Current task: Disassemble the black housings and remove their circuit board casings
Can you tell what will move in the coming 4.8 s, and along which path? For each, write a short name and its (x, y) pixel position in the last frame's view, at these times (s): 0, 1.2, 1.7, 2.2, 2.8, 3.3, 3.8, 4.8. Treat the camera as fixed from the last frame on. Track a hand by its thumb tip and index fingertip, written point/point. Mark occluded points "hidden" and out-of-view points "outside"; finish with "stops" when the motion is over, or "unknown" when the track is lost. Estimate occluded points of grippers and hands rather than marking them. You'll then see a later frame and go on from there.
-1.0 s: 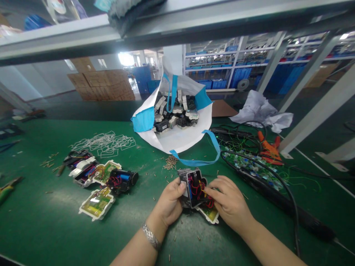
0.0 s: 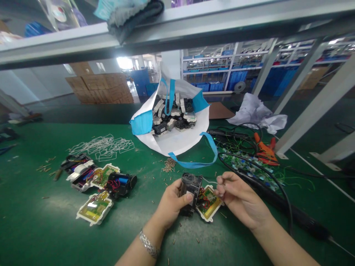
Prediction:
black battery housing: (190, 192) (180, 179) (181, 172) (181, 172) (181, 172) (181, 172) (181, 172) (185, 182)
white circuit board casing: (209, 203) (202, 198) (199, 196) (199, 195) (197, 192) (192, 190) (199, 187) (213, 198)
thin white rubber gasket: (210, 182) hidden hidden hidden (196, 211) (189, 206) (182, 202) (181, 177)
left hand: (195, 195)/(195, 181) (181, 183)/(175, 170) (199, 210)/(189, 212) (192, 198)/(191, 206) (189, 187)/(186, 192) (188, 185)/(188, 196) (183, 181)/(181, 187) (180, 178)/(180, 183)
right hand: (227, 184)/(225, 178) (204, 229)/(204, 235) (210, 209)/(204, 210) (207, 204)/(206, 210) (203, 192)/(204, 198) (194, 188)/(197, 190) (203, 177)/(205, 181) (210, 183)/(211, 185)

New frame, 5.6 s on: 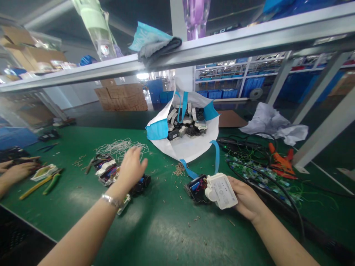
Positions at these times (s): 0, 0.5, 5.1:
black battery housing: (198, 188) (196, 179) (116, 174)
white circuit board casing: (221, 191) (213, 168) (99, 189)
thin white rubber gasket: (139, 150) (138, 159) (138, 159)
left hand: (144, 160)/(141, 149) (203, 264)/(217, 242) (212, 143)/(210, 142)
right hand: (221, 180)/(219, 181) (216, 157)/(211, 158) unknown

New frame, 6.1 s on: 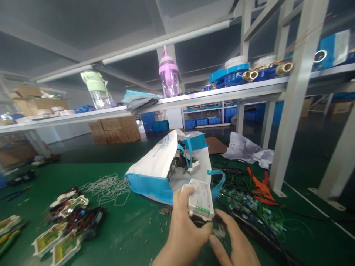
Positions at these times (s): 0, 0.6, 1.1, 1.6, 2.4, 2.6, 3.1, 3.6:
black battery housing: (197, 219) (189, 246) (187, 250) outside (190, 260) (188, 254) (184, 257) (167, 239)
white circuit board casing: (200, 199) (190, 231) (187, 235) (198, 252) (200, 248) (199, 246) (198, 249) (178, 227)
left hand: (201, 217)/(191, 189) (198, 251)/(187, 218) (198, 258)/(196, 226) outside/(194, 228) (198, 254)/(187, 237) (193, 245)/(186, 232) (188, 241)/(179, 230) (168, 222)/(171, 215)

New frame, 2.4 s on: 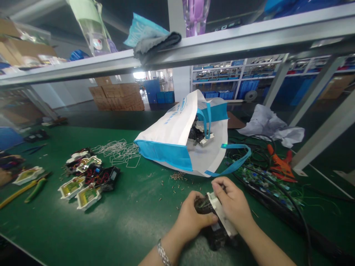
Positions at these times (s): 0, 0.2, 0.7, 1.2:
black battery housing: (211, 222) (209, 218) (206, 220) (187, 203)
white circuit board casing: (221, 214) (221, 213) (221, 216) (199, 194)
left hand: (218, 218)/(205, 202) (217, 212)/(205, 198) (212, 208)/(198, 196) (189, 189)/(190, 182)
right hand: (213, 182)/(211, 186) (218, 180)/(215, 183) (236, 175)/(234, 177) unknown

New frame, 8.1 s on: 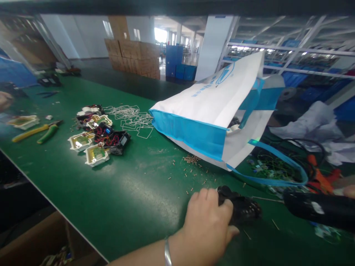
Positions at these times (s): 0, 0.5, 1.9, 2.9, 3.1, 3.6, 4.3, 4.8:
black battery housing: (240, 208) (224, 199) (216, 195) (227, 210) (220, 200) (218, 193) (220, 197) (238, 208)
white circuit board casing: hidden hidden hidden (257, 225) (261, 221) (285, 220) (275, 221) (271, 240)
left hand: (236, 230)/(229, 204) (207, 206)/(229, 192) (207, 204)/(215, 193) (251, 231)/(236, 202) (243, 217)/(230, 194) (233, 206)/(224, 184) (228, 206)/(219, 179) (237, 213)/(229, 184)

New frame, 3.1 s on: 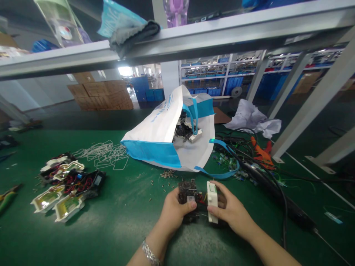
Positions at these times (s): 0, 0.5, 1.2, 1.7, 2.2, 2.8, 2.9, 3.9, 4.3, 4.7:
black battery housing: (189, 199) (182, 194) (187, 197) (198, 199) (200, 204) (200, 201) (198, 200) (187, 194) (189, 192) (190, 195)
white circuit board casing: (213, 202) (225, 193) (220, 197) (221, 213) (226, 222) (226, 222) (226, 222) (226, 222) (226, 222) (209, 203)
thin white rubber gasket: hidden hidden hidden hidden (216, 189) (215, 186) (217, 185) (224, 191) (228, 217) (218, 203)
left hand: (202, 205)/(195, 191) (188, 199)/(187, 184) (189, 201)/(184, 182) (192, 203)/(190, 183) (202, 218)/(197, 192) (199, 212)/(194, 188) (198, 208)/(192, 186) (189, 195)/(183, 179) (193, 200)/(187, 182) (193, 201)/(190, 183)
right hand: (207, 206)/(209, 183) (231, 191)/(226, 170) (223, 199)/(221, 178) (218, 192)/(213, 188) (216, 196)/(216, 194) (222, 187)/(220, 190) (226, 183)/(224, 188) (231, 185)/(232, 193) (235, 216)/(224, 213) (219, 221)/(212, 191)

